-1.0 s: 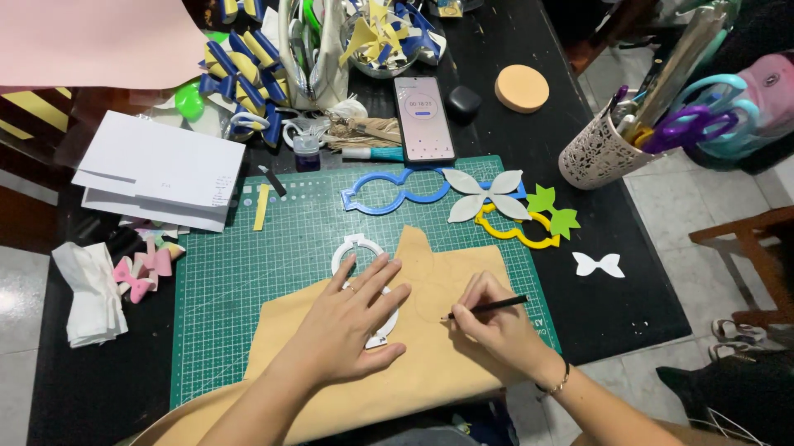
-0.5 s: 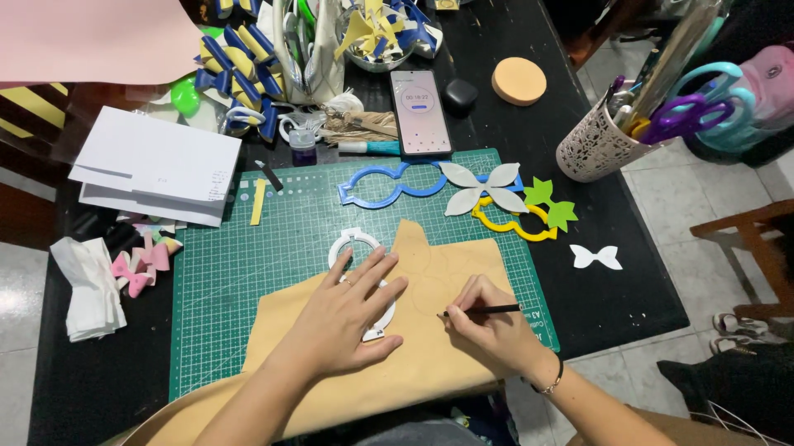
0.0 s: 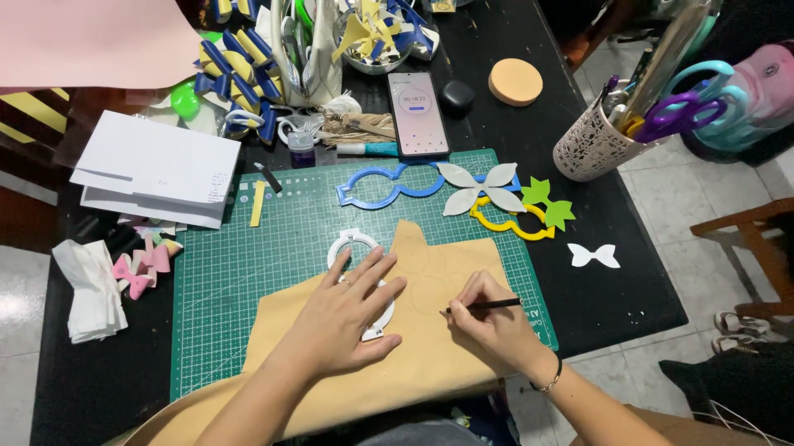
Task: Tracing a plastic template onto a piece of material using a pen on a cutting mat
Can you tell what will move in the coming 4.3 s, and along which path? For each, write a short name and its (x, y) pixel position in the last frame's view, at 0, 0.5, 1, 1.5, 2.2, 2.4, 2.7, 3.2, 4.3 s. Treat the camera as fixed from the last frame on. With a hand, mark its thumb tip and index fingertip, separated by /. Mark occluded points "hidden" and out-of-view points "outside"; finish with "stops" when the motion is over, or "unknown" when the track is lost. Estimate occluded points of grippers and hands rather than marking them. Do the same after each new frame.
black pen: (483, 306) (571, 279) (417, 333) (422, 321) (445, 295) (435, 286) (428, 284) (428, 282) (436, 279)
white plastic bow template: (360, 285) (363, 283) (358, 282) (368, 318) (383, 286) (370, 292) (364, 296) (362, 292) (365, 288)
left hand: (400, 338)/(401, 284) (376, 333)/(390, 279) (316, 264)/(325, 242) (327, 272)/(331, 241) (345, 338)/(318, 286) (343, 338)/(315, 288) (344, 332)/(318, 285) (344, 326)/(321, 278) (346, 325)/(319, 276)
right hand: (452, 304)/(464, 310) (550, 267)/(561, 267) (360, 359)/(391, 275) (400, 349)/(374, 283) (409, 318)/(412, 248) (403, 315)/(394, 245) (396, 321)/(386, 240) (394, 315)/(388, 241) (402, 310)/(398, 246)

